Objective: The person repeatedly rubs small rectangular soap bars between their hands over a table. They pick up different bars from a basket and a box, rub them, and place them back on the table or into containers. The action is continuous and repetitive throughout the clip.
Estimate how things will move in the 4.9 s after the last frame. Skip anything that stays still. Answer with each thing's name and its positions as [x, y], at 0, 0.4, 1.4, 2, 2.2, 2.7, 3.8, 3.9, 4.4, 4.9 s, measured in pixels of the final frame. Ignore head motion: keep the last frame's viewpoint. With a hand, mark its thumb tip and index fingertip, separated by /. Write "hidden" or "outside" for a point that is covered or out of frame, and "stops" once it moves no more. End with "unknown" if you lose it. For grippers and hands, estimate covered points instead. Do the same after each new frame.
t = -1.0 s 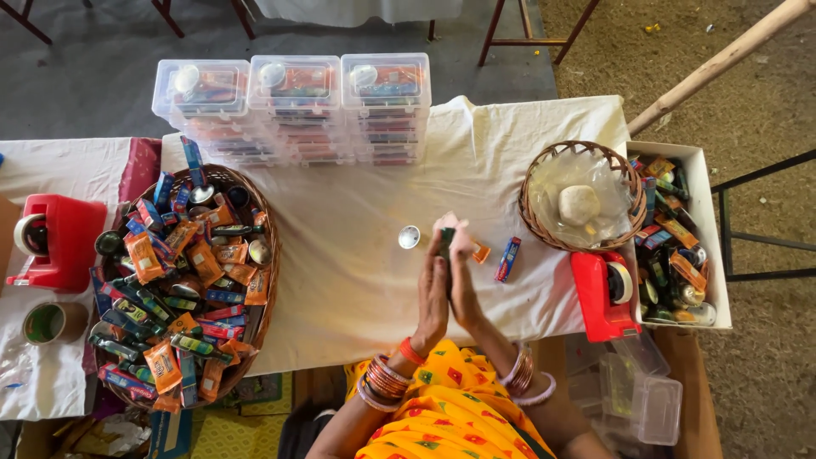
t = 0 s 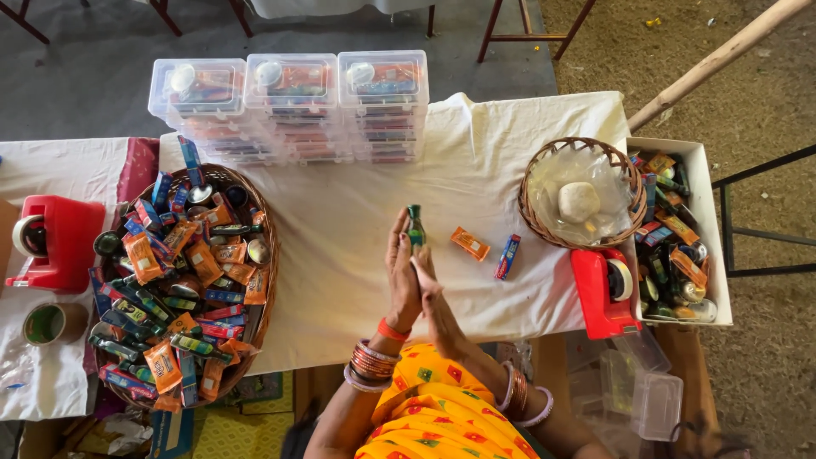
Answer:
small dark green bottle: [416, 227] [442, 253] [414, 221] [428, 216] [421, 216] [428, 216] [442, 238] [455, 255] [412, 225] [430, 223]
pink wiping cloth: [420, 259] [447, 230] [421, 268] [433, 257] [428, 265] [440, 251] [456, 242] [462, 227] [419, 266] [441, 247]
left hand: [406, 236]/[406, 213] [430, 260]/[430, 233] [403, 231]/[403, 203] [422, 238]/[416, 208] [423, 238]/[415, 209] [423, 238]/[421, 210] [438, 252]/[437, 225] [453, 264]/[448, 233] [404, 235]/[404, 205] [425, 245]/[420, 213]
right hand: [433, 293]/[423, 253] [463, 248]/[439, 233] [429, 301]/[419, 254] [446, 282]/[435, 245] [438, 288]/[430, 253] [454, 275]/[439, 243] [458, 261]/[453, 228] [475, 242]/[468, 212] [428, 307]/[421, 261] [452, 270]/[436, 242]

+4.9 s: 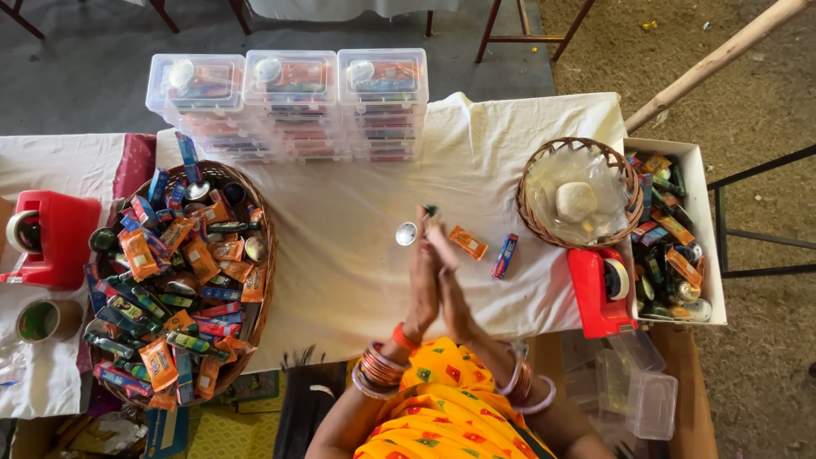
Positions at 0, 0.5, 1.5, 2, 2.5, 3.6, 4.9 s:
small dark green bottle: [428, 219] [457, 254] [441, 232] [460, 245] [424, 224] [469, 256] [473, 260]
pink wiping cloth: [440, 244] [460, 222] [456, 225] [463, 216] [432, 256] [483, 265] [408, 229]
left hand: [423, 241]/[418, 210] [442, 270]/[448, 232] [439, 257]/[432, 219] [456, 268]/[453, 231] [421, 239]/[412, 207] [455, 322]/[454, 308] [383, 239]/[407, 239]
right hand: [450, 266]/[435, 239] [472, 240]/[456, 222] [460, 253]/[445, 227] [477, 243]/[460, 221] [444, 278]/[428, 252] [482, 253]/[474, 253] [404, 256]/[408, 237]

